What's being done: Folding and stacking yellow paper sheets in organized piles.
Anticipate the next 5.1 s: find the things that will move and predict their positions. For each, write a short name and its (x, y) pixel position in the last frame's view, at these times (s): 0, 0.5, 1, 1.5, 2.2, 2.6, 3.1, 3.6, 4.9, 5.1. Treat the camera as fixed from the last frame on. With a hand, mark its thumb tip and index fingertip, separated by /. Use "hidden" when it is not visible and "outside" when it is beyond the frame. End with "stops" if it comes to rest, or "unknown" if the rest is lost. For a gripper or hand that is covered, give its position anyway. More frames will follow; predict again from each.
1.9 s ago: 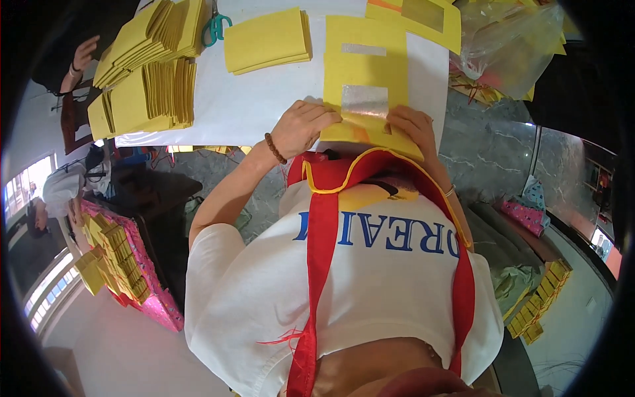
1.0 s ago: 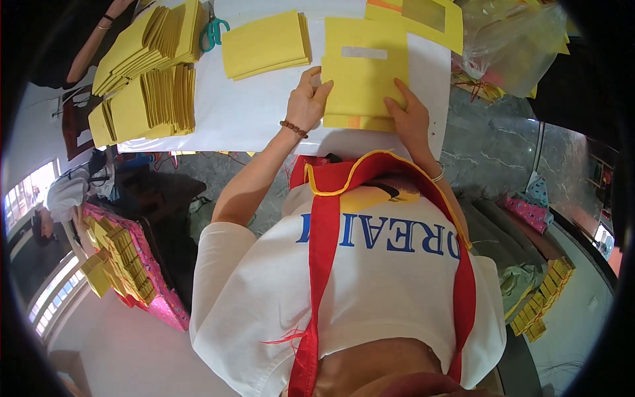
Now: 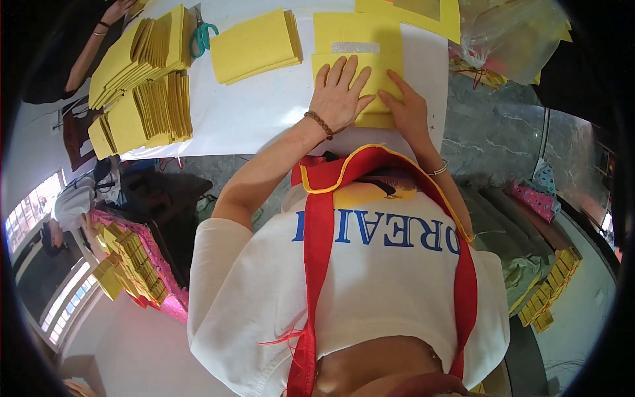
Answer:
yellow paper sheets with silver square: (359, 84) (360, 85) (329, 70) (254, 43) stops
yellow paper sheets with silver square: (357, 40) (357, 40) (357, 40) (357, 40) (357, 40) (356, 69) (358, 69) (358, 64) (359, 81) (362, 83)
left hand: (370, 99)/(367, 72) (364, 114)/(367, 87) (323, 82)/(339, 58) (250, 62)/(261, 42) (255, 75)/(260, 42) (333, 127)/(339, 102) (332, 102)/(330, 99) (320, 93)/(331, 77) (328, 83)/(317, 77) (367, 95)/(368, 73)
right hand: (382, 93)/(389, 74) (369, 128)/(374, 99) (434, 98)/(438, 74) (405, 105)/(413, 83) (381, 115)/(380, 98) (382, 111)/(380, 98) (401, 99)/(391, 91) (394, 99)/(391, 88) (390, 91)/(399, 71) (389, 90)/(399, 69)

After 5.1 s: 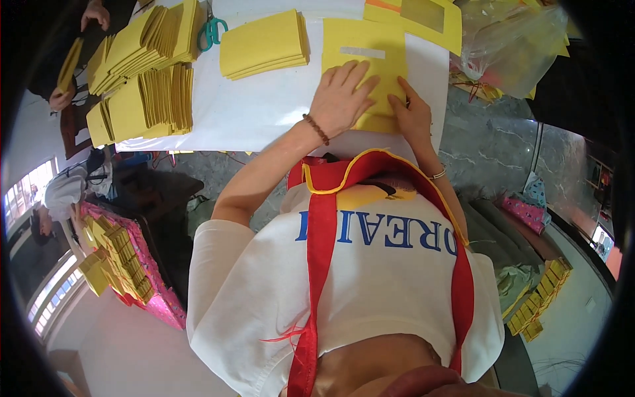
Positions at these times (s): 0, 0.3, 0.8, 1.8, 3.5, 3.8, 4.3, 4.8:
yellow paper sheets with silver square: (365, 87) (364, 89) (363, 85) (261, 41) stops
yellow paper sheets with silver square: (363, 45) (363, 45) (363, 45) (363, 45) (362, 74) (361, 73) (362, 72) (365, 106)
left hand: (369, 100)/(372, 78) (370, 106)/(376, 82) (363, 111)/(379, 88) (263, 63)/(272, 41) (340, 103)/(336, 104) (336, 102)/(334, 102) (336, 116)/(339, 96) (323, 123)/(337, 115)
right hand: (390, 96)/(400, 77) (389, 105)/(405, 81) (382, 127)/(384, 102) (420, 95)/(410, 84) (414, 96)/(394, 92) (418, 96)/(395, 91) (388, 107)/(393, 97) (398, 128)/(402, 108)

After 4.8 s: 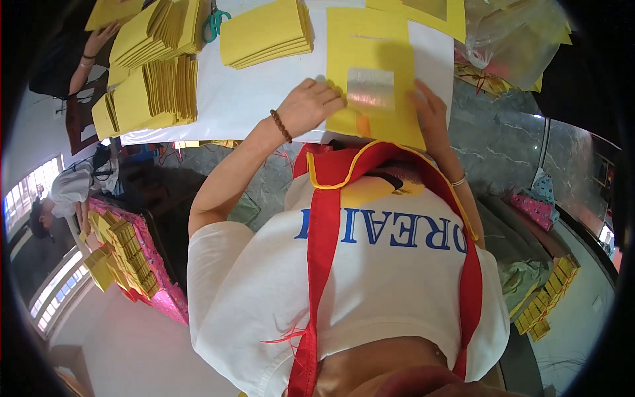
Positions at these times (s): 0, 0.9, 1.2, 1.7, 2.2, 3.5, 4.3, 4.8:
yellow paper sheets with silver square: (371, 90) (368, 78) (369, 77) (368, 78) (367, 74) (263, 29) (257, 31) (257, 31)
yellow paper sheets with silver square: (368, 26) (368, 26) (368, 26) (368, 26) (368, 26) (368, 26) (368, 64) (371, 63)
left hand: (328, 109)/(343, 101) (340, 80)/(332, 78) (331, 78)/(321, 67) (379, 98)/(381, 70) (373, 104)/(382, 80) (269, 54)/(267, 28) (340, 105)/(344, 93) (341, 88)/(339, 83)
right hand: (405, 114)/(409, 93) (395, 89)/(403, 70) (393, 87)/(403, 68) (392, 95)/(409, 71) (394, 112)/(394, 89) (403, 93)/(402, 79) (403, 92)/(397, 87) (398, 99)/(400, 84)

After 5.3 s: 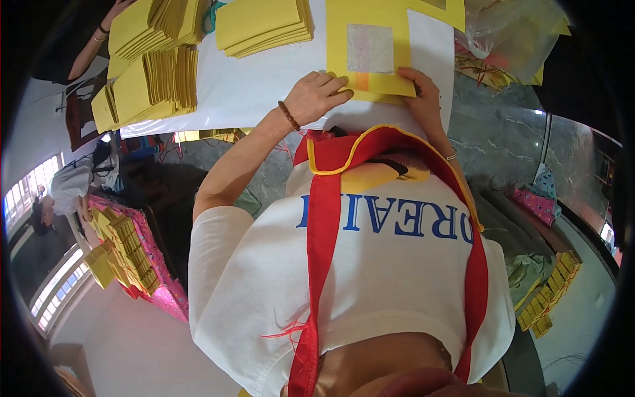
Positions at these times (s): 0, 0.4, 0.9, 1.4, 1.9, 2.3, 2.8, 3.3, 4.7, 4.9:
left hand: (338, 96)/(348, 91) (342, 97)/(347, 88) (338, 84)/(337, 83) (339, 86)/(339, 85) (344, 96)/(340, 84) (342, 92)/(341, 84) (340, 84)/(346, 77) (345, 102)/(361, 83) stops

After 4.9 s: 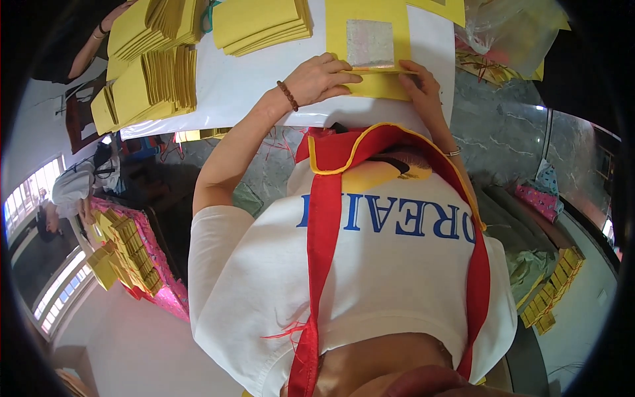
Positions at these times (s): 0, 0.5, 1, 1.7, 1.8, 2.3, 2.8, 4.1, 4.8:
yellow paper sheets with silver square: (370, 44) (370, 43) (369, 42) (378, 72) (375, 64) (369, 58) (370, 56) (367, 59) (254, 5)
left hand: (345, 93)/(359, 79) (347, 84)/(353, 58) (328, 65)/(344, 53) (338, 88)/(342, 79) (342, 79)/(339, 75) (338, 68)/(320, 43) (367, 82)/(383, 66) (371, 90)/(380, 64) (253, 19)/outside
right hand: (398, 80)/(402, 64) (399, 74)/(400, 64) (397, 79)/(403, 60) (402, 97)/(400, 85) (402, 83)/(402, 73) (398, 69)/(405, 52) (396, 69)/(405, 53) (378, 96)/(386, 68) (446, 73)/(423, 61)

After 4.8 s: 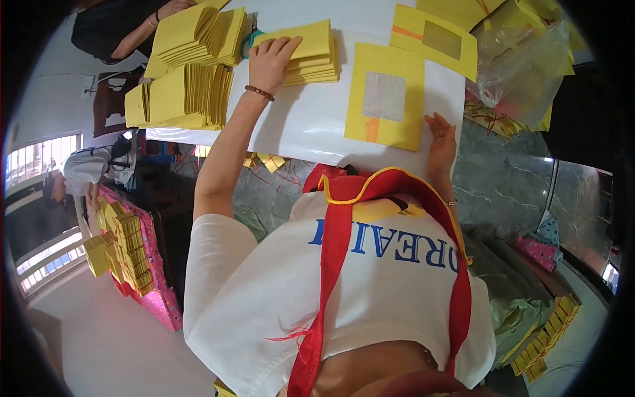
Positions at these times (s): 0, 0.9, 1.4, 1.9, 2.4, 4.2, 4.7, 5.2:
yellow paper sheets with silver square: (384, 96) (384, 96) (384, 96) (384, 96) (384, 96) (387, 89) (382, 141) (386, 112)
left hand: (291, 56)/(301, 39) (295, 75)/(300, 52) (292, 69)/(300, 51) (297, 74)/(304, 56) (298, 73)/(303, 44) (351, 112)/(362, 97) (345, 139)/(356, 133) (356, 110)/(353, 105)
right hand: (455, 126)/(435, 114) (446, 126)/(432, 116) (444, 125)/(429, 115) (443, 125)/(431, 115) (431, 124)/(428, 114) (412, 129)/(414, 122) (405, 158)/(406, 142) (407, 126)/(419, 109)

